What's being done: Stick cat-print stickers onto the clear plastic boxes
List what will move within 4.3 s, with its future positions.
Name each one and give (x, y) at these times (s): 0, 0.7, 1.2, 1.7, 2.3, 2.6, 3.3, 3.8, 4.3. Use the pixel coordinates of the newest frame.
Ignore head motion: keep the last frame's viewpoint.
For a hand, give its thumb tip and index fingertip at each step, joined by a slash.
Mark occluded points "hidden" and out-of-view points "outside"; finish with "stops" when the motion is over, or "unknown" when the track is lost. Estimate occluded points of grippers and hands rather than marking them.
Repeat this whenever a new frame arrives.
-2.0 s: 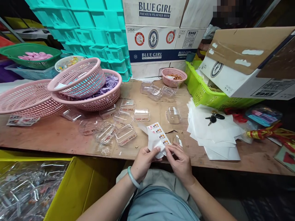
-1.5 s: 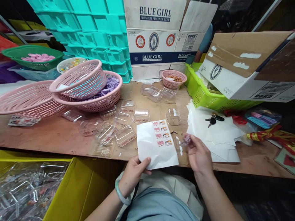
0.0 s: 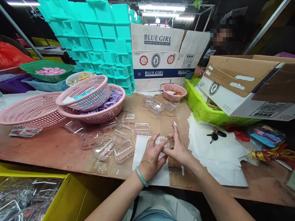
white sticker backing sheet: (151, 161) (151, 161) (151, 161) (151, 161) (151, 161) (151, 161) (147, 166) (152, 163) (158, 164)
clear plastic box: (165, 144) (158, 160) (158, 161) (158, 160) (159, 156) (150, 153) (123, 131) stops
cat-print sticker: (175, 141) (162, 159) (162, 160) (162, 160) (159, 160) (150, 160) hidden hidden hidden
cat-print sticker: hidden hidden hidden hidden hidden hidden (158, 164) (175, 156) (189, 149)
cat-print sticker: hidden hidden hidden hidden hidden hidden (156, 156) (160, 154) (163, 153)
cat-print sticker: hidden hidden hidden hidden hidden hidden (153, 148) (157, 147) (161, 146)
left hand: (165, 154)/(167, 140) (151, 153)/(152, 148) (150, 153)/(152, 148) (152, 155)/(152, 148) (157, 161)/(154, 152) (140, 159)/(137, 145) (142, 174)/(151, 174) (155, 171)/(159, 165) (152, 170)/(146, 153)
right hand: (162, 147)/(175, 124) (163, 155)/(164, 161) (160, 157)/(163, 167) (159, 156)/(162, 167) (168, 155)/(179, 141) (170, 148)/(165, 141) (159, 194)/(148, 182) (161, 170)/(159, 164) (196, 148)/(193, 147)

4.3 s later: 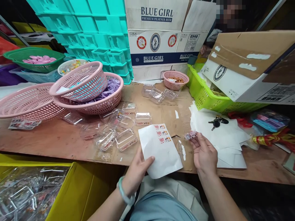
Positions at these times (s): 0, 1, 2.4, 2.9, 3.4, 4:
clear plastic box: (170, 95) (170, 93) (161, 151) (153, 138) (154, 141) (154, 141)
cat-print sticker: (190, 136) (159, 128) (170, 111) hidden hidden (159, 138)
left hand: (153, 156)/(147, 141) (159, 129)/(162, 130) (160, 165)/(156, 131) (149, 144)/(147, 135) (142, 141)/(146, 135) (145, 139)/(148, 133)
right hand: (198, 135)/(195, 134) (175, 93)/(181, 89) (170, 117)/(170, 119) unknown

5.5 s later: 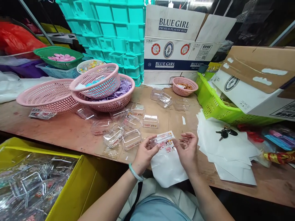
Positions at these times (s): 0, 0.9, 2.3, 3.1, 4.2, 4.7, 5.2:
cat-print sticker: hidden (174, 149) hidden (187, 148) (165, 136) (170, 137) (175, 136)
left hand: (162, 145)/(158, 136) (153, 160)/(152, 165) (173, 152)/(175, 150) (174, 150)/(175, 147) (169, 135)/(168, 131) (176, 138)/(177, 133) (172, 132)/(165, 121)
right hand: (173, 140)/(182, 133) (179, 180)/(166, 170) (179, 153)/(175, 150) (190, 146)/(187, 145) (190, 108)/(193, 101) (181, 108)/(188, 90) (181, 107)/(195, 101)

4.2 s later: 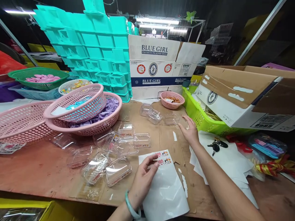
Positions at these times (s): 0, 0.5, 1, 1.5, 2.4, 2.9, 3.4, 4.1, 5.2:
white sticker backing sheet: (164, 186) (164, 186) (164, 186) (164, 186) (164, 186) (164, 186) (164, 186) (161, 182) (167, 195)
clear plastic box: (171, 120) (172, 120) (171, 128) (160, 174) (155, 186) (156, 186) (153, 190) (86, 148) hidden
cat-print sticker: (155, 163) (161, 164) (166, 163) (171, 163) (158, 186) (157, 185) (158, 191) hidden hidden
left hand: (159, 162)/(159, 155) (167, 165)/(168, 158) (161, 159)/(154, 144) (151, 185)/(152, 167) (150, 188)/(153, 170) (154, 188)/(154, 171) (156, 198)/(154, 176) (101, 164)/(97, 156) (164, 181)/(167, 175)
right hand: (179, 125)/(181, 118) (171, 124)/(175, 106) (169, 127)/(182, 118) (177, 166)/(176, 163) (160, 183)/(166, 197) (158, 183)/(161, 191) (163, 177)/(162, 164) (161, 220)/(150, 196) (171, 177)/(166, 170)

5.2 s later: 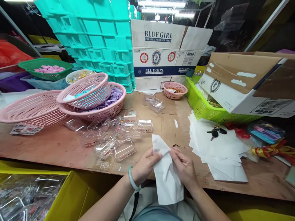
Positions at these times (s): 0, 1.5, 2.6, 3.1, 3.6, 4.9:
white sticker backing sheet: (166, 170) (163, 166) (163, 166) (163, 166) (163, 166) (159, 164)
clear plastic box: (157, 105) (156, 104) (158, 155) (157, 157) (156, 157) (75, 143)
cat-print sticker: hidden hidden (161, 151) (158, 158) (156, 158) hidden
left hand: (164, 153)/(167, 150) (160, 142)/(162, 138) (151, 151)/(154, 146) (150, 152)/(155, 148) (152, 153)/(155, 148) (82, 148)/(62, 143)
right hand: (171, 153)/(166, 148) (157, 102)/(164, 92) (165, 149)/(164, 152) (158, 154)/(160, 161) (157, 154)/(157, 160) (152, 166)/(151, 147)

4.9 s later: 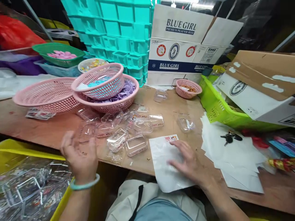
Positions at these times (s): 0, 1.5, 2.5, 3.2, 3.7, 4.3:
white sticker backing sheet: (170, 163) (184, 182) (177, 177) stops
clear plastic box: (186, 123) (186, 123) (186, 123) (168, 153) (172, 156) (172, 158)
cat-print sticker: (171, 139) hidden (193, 131) (188, 145) (182, 158) (179, 160)
left hand: (99, 139)/(80, 131) (190, 157)/(188, 167) (185, 143)/(182, 139) (167, 142)/(171, 141) (167, 158)/(170, 149) (168, 160)/(171, 150)
right hand: (168, 165)/(167, 146) (187, 159)/(180, 152) (198, 130)/(193, 129) (182, 153)/(183, 143) (183, 158)/(181, 163) (180, 160)/(182, 169)

